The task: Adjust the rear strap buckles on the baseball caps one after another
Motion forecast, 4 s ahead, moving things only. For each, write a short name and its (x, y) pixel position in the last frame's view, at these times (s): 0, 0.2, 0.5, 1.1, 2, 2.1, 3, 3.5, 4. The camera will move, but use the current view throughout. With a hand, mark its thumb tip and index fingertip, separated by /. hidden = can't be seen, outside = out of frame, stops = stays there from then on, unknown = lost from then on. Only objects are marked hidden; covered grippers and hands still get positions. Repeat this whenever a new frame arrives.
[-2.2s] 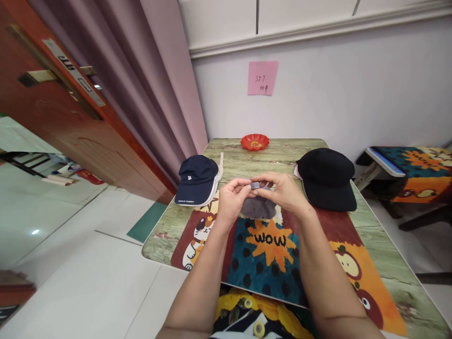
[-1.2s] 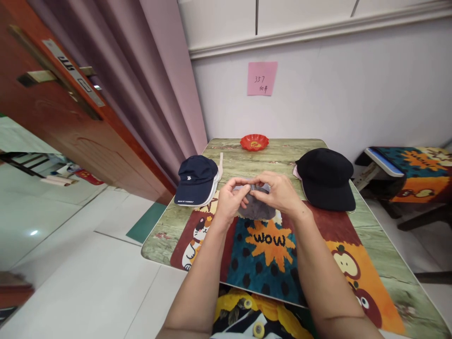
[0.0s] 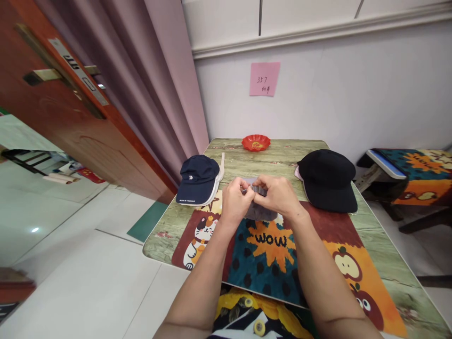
left hand: (247, 190)/(246, 193) (253, 187)/(249, 186) (255, 185)/(252, 191) (251, 184)/(248, 192) (256, 187)/(253, 189) (255, 187)/(253, 189) (255, 194)/(250, 197) (237, 228)/(244, 198) (227, 191)/(233, 189)
right hand: (255, 193)/(255, 189) (256, 192)/(252, 187) (255, 195)/(252, 187) (261, 187)/(265, 195) (253, 192)/(251, 187) (254, 193)/(252, 187) (264, 195)/(266, 202) (297, 215)/(284, 193) (283, 193)/(277, 191)

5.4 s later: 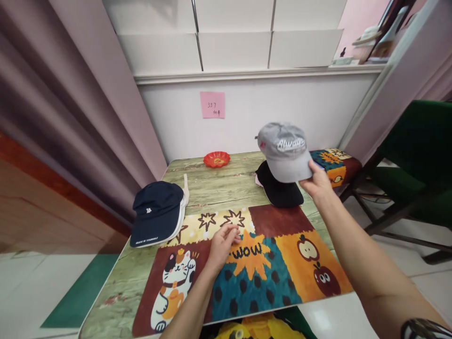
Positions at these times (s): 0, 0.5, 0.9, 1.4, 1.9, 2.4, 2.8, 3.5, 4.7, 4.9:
gray baseball cap with white lettering: (284, 151) (281, 179) (279, 179) (276, 180) stops
navy baseball cap: (157, 213) (157, 213) (157, 213) (157, 213) (157, 213) (162, 212) (147, 196) (222, 208) (221, 210) (221, 211)
left hand: (237, 229)/(238, 229) (238, 231)/(240, 231) (239, 233)/(240, 232) (241, 235)/(242, 234) (236, 233)/(235, 231) (151, 198)/(147, 201) (139, 181)/(137, 184) unknown
right hand: (307, 161)/(305, 160) (300, 185)/(310, 184) unknown

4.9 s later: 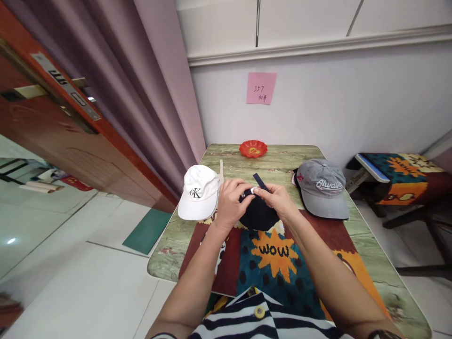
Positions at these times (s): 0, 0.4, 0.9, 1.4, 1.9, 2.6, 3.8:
left hand: (254, 195)/(253, 189) (248, 193)/(252, 189) (248, 193)/(248, 190) (250, 199)/(243, 197) (250, 195)/(245, 192) (252, 195)/(248, 192) (252, 199)/(247, 198)
right hand: (253, 190)/(259, 196) (249, 188)/(251, 193) (263, 191)/(260, 200) (259, 192)/(258, 196) (258, 194)/(258, 197) (256, 195)/(257, 200) (261, 201)/(261, 203)

